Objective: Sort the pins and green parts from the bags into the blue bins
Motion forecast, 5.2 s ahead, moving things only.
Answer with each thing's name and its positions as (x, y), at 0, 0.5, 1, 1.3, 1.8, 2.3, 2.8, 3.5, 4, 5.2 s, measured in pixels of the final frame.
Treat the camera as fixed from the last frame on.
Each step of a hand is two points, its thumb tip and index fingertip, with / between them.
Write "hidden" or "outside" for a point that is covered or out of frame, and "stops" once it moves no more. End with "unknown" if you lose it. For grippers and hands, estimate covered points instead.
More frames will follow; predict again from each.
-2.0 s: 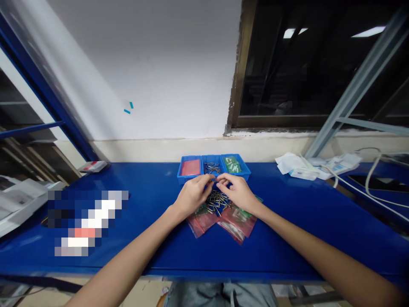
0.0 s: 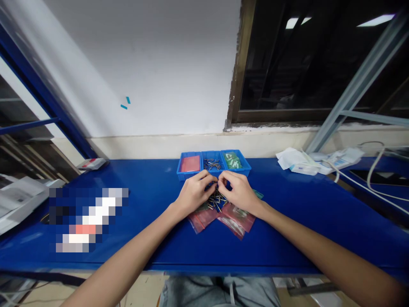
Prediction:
small metal pin: (217, 182) (216, 179) (220, 167) hidden hidden hidden hidden hidden hidden hidden
left hand: (215, 184)/(218, 183) (215, 179)/(217, 177) (204, 173)/(210, 171) (206, 184)/(212, 182) (203, 187)/(212, 186) (206, 186)/(213, 184) (211, 182)/(214, 181) (212, 179)/(218, 173) (214, 181)/(220, 177) (213, 181)/(216, 179)
right hand: (221, 182)/(221, 187) (219, 178)/(216, 180) (222, 169)/(220, 169) (220, 185)/(218, 186) (219, 187)/(218, 189) (218, 186)/(217, 187) (217, 183)/(217, 188) (215, 184)/(215, 182) (218, 179)/(217, 185) (218, 177)/(218, 183)

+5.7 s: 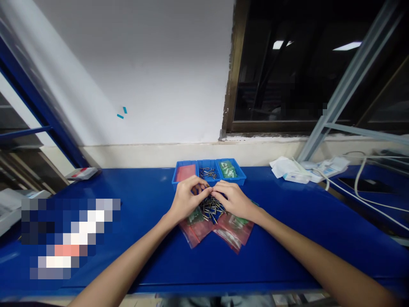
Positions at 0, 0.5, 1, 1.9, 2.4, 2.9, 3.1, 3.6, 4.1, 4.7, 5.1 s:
small metal pin: (212, 189) (210, 171) hidden hidden hidden hidden hidden hidden hidden hidden hidden
left hand: (211, 188)/(210, 187) (197, 175)/(198, 170) (196, 191)/(204, 189) (196, 189)/(202, 191) (206, 193)/(208, 190) (206, 189)/(204, 186) (207, 189)/(204, 188) (210, 188)/(205, 191) (206, 186)/(208, 181) (207, 191)/(208, 192) (207, 189)/(209, 190)
right hand: (212, 191)/(211, 199) (212, 172)/(210, 173) (215, 189)/(213, 191) (213, 193)/(208, 194) (211, 193)/(210, 197) (213, 188)/(211, 193) (211, 192)/(211, 197) (209, 192)/(208, 199) (211, 190)/(210, 197) (207, 192)/(212, 199) (211, 186)/(211, 197)

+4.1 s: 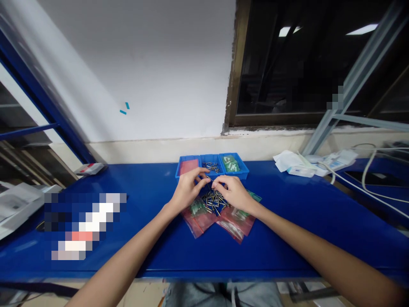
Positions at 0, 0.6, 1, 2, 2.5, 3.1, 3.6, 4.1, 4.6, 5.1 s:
small metal pin: (212, 181) (211, 185) (212, 180) (215, 179) (212, 180) (218, 168) hidden hidden hidden hidden
left hand: (209, 180)/(211, 175) (210, 184)/(211, 185) (210, 183)/(212, 184) (217, 189)/(218, 173) (212, 179)/(212, 180) (201, 174)/(204, 172) stops
right hand: (214, 183)/(213, 190) (210, 186)/(215, 193) (213, 179)/(214, 190) (214, 178)/(217, 183) (213, 182)/(211, 183) (225, 171)/(219, 170) (230, 174)/(220, 175) (227, 172)/(219, 174) stops

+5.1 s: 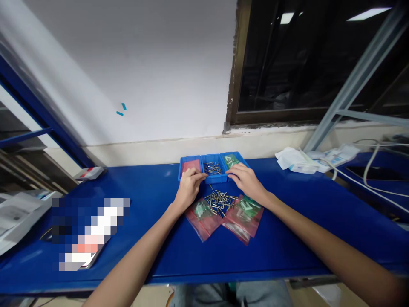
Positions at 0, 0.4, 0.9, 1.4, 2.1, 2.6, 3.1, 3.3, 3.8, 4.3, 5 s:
left hand: (204, 177)/(209, 176) (204, 176)/(209, 175) (209, 186)/(214, 183) (208, 189)/(210, 192) (215, 191)/(217, 192) (209, 183)/(219, 184) (217, 188)/(219, 185) (216, 186)/(217, 185) (219, 189)/(216, 192) (217, 188)/(220, 187) (215, 187)/(218, 187)
right hand: (229, 174)/(224, 175) (229, 174)/(225, 175) (227, 180)/(223, 181) (223, 189)/(222, 192) (222, 188)/(219, 191) (225, 185)/(223, 189) (222, 186)/(221, 191) (221, 187)/(220, 191) (221, 185)/(220, 190) (222, 181)/(220, 183) (221, 186)/(220, 190)

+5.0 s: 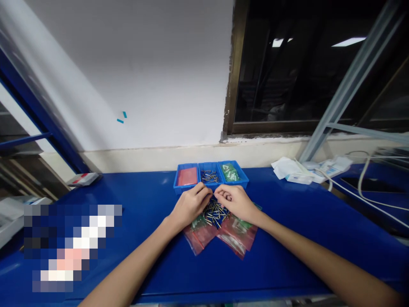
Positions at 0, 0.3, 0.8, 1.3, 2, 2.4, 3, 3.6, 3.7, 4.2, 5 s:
left hand: (210, 196)/(213, 195) (209, 194)/(213, 190) (211, 197)/(215, 193) (213, 195)/(215, 193) (201, 184)/(204, 180) (200, 184)/(205, 184) (207, 193)/(213, 188) (205, 203)/(213, 201) (205, 203)/(213, 200) (210, 192)/(213, 186) (216, 193)/(217, 192)
right hand: (216, 194)/(215, 199) (214, 195)/(212, 196) (215, 195)/(214, 201) (216, 194)/(213, 193) (225, 187)/(222, 186) (226, 185)/(223, 186) (225, 194)/(220, 192) (222, 202)/(221, 204) (222, 202)/(221, 205) (219, 198)/(219, 203) (219, 195)/(219, 201)

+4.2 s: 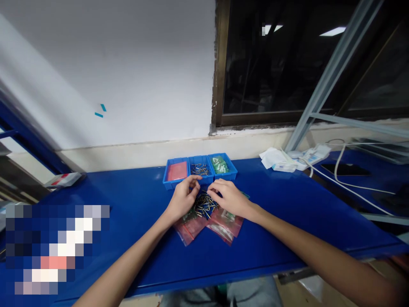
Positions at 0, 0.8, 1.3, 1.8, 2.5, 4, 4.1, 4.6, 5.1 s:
small metal pin: hidden (207, 187) (207, 189) (205, 188) (208, 189) (205, 167) (205, 168) hidden hidden
left hand: (200, 186)/(203, 179) (205, 186)/(207, 185) (206, 192)/(209, 190) (204, 188)/(207, 186) (207, 187)/(205, 190) (199, 184)/(200, 177) (197, 184)/(199, 178) (199, 194)/(202, 191) (199, 195)/(204, 195)
right hand: (209, 191)/(209, 195) (208, 188)/(208, 193) (210, 190)/(210, 195) (207, 187)/(208, 192) (206, 194)/(205, 194) (208, 166)/(203, 165) (208, 168)/(202, 166) (212, 196)/(210, 194) (213, 191)/(212, 194)

